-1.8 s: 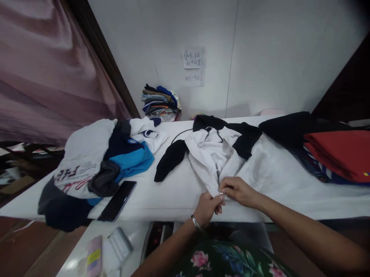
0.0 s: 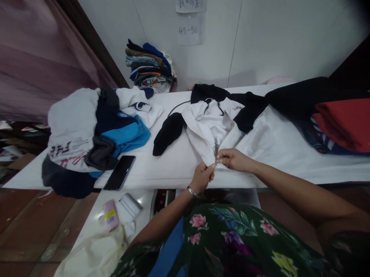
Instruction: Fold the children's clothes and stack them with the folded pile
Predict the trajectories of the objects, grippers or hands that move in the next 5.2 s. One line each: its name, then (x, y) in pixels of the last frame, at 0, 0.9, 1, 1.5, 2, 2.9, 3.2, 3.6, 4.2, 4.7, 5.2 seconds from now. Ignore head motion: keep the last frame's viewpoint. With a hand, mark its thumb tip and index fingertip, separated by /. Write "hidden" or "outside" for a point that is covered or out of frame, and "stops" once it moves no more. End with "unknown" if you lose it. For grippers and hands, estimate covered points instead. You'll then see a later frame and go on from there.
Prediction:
left hand: (216, 164)/(213, 172) (220, 167)/(220, 173) (219, 167)/(220, 174) (218, 160)/(218, 166) (218, 163)/(218, 173) (219, 162)/(217, 165) (220, 162)/(218, 165) (216, 150)/(212, 156) (228, 171)/(223, 173) (226, 170)/(225, 162) (220, 168)/(224, 166)
right hand: (218, 161)/(219, 162) (219, 166)/(220, 169) (219, 167)/(220, 170) (216, 156)/(219, 159) (216, 158)/(221, 162) (221, 165)/(220, 166) (223, 167)/(221, 168) (224, 180)/(222, 182) (228, 166)/(224, 165) (225, 168)/(225, 171) (223, 168)/(222, 170)

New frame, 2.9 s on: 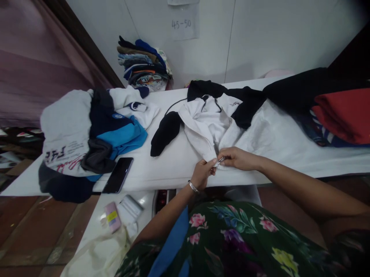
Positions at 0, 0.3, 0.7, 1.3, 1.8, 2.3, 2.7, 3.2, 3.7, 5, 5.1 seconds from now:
left hand: (218, 160)/(216, 163) (219, 160)/(217, 163) (215, 148)/(211, 154) (227, 170)/(223, 172) (225, 169)/(224, 161) (220, 167)/(223, 164) (216, 174)/(216, 175) (222, 175)/(218, 182) (223, 174)/(219, 178) (189, 169)/(192, 176) (191, 168)/(195, 175)
right hand: (220, 163)/(219, 164) (222, 165)/(221, 166) (224, 178)/(222, 180) (227, 164)/(223, 163) (224, 166)/(224, 169) (222, 166)/(222, 169) (224, 163)/(224, 166) (224, 165)/(223, 169) (224, 165)/(225, 168) (228, 176)/(231, 181) (227, 177)/(230, 181)

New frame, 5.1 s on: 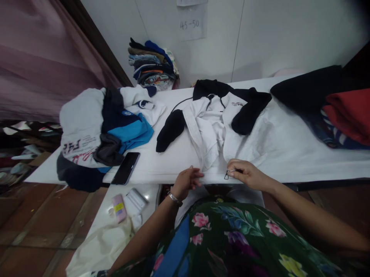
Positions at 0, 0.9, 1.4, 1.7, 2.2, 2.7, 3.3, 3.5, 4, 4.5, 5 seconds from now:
left hand: (194, 164)/(198, 171) (219, 165)/(213, 165) (220, 165)/(217, 166) (220, 166)/(216, 167) (219, 168)/(216, 171) (214, 171)/(210, 176) (215, 169)/(211, 173) (214, 166)/(212, 171) (213, 166)/(213, 170) (214, 168)/(215, 170) (215, 169)/(213, 175)
right hand: (229, 173)/(232, 178) (222, 171)/(226, 175) (218, 169)/(223, 173) (218, 169)/(223, 172) (217, 170)/(221, 172) (214, 168)/(218, 170) (214, 167)/(218, 170) (214, 166)/(218, 168) (218, 176)/(212, 170) (214, 163)/(217, 168) (210, 161)/(213, 166)

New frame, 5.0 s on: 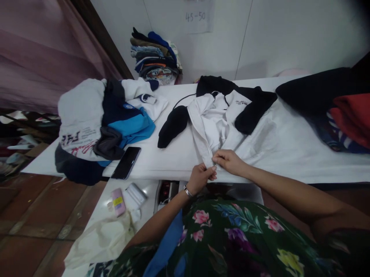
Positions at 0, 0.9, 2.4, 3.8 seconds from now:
right hand: (213, 160)/(216, 164) (210, 154)/(214, 158) (214, 159)/(217, 164) (224, 163)/(221, 165)

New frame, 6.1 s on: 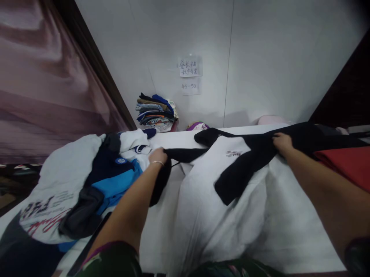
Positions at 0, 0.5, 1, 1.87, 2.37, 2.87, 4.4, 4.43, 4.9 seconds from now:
white zip jacket with black sleeves: (219, 189) (219, 196) (218, 198) (217, 181) (215, 179) (225, 180) (210, 187) stops
right hand: (271, 138)/(270, 137) (260, 156)/(259, 156) (234, 161)/(237, 163) (240, 152)/(237, 152) (233, 181)/(227, 173) (309, 170)/(311, 164) (293, 249)/(272, 225) (297, 249)/(275, 224) (304, 255)/(286, 235)

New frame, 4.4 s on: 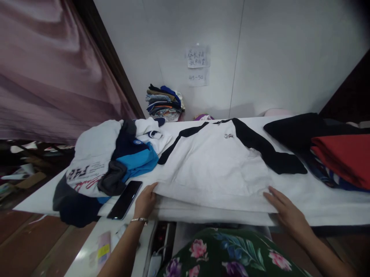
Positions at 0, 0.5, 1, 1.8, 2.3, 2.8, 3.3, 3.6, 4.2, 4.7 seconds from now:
white zip jacket with black sleeves: (213, 165) (214, 164) (218, 167) (222, 169) (223, 168) (223, 169) (226, 169) (226, 169) (225, 164) (223, 165)
left hand: (153, 193)/(159, 183) (158, 196)/(164, 190) unknown
right hand: (283, 211)/(267, 194) (287, 214)/(275, 201) (263, 156)/(264, 151) (274, 150)/(272, 149) (310, 101)/(312, 100) (265, 145)/(267, 148) (271, 149)/(273, 145) (251, 163)/(249, 159) (250, 166)/(246, 162) (244, 188)/(240, 180)

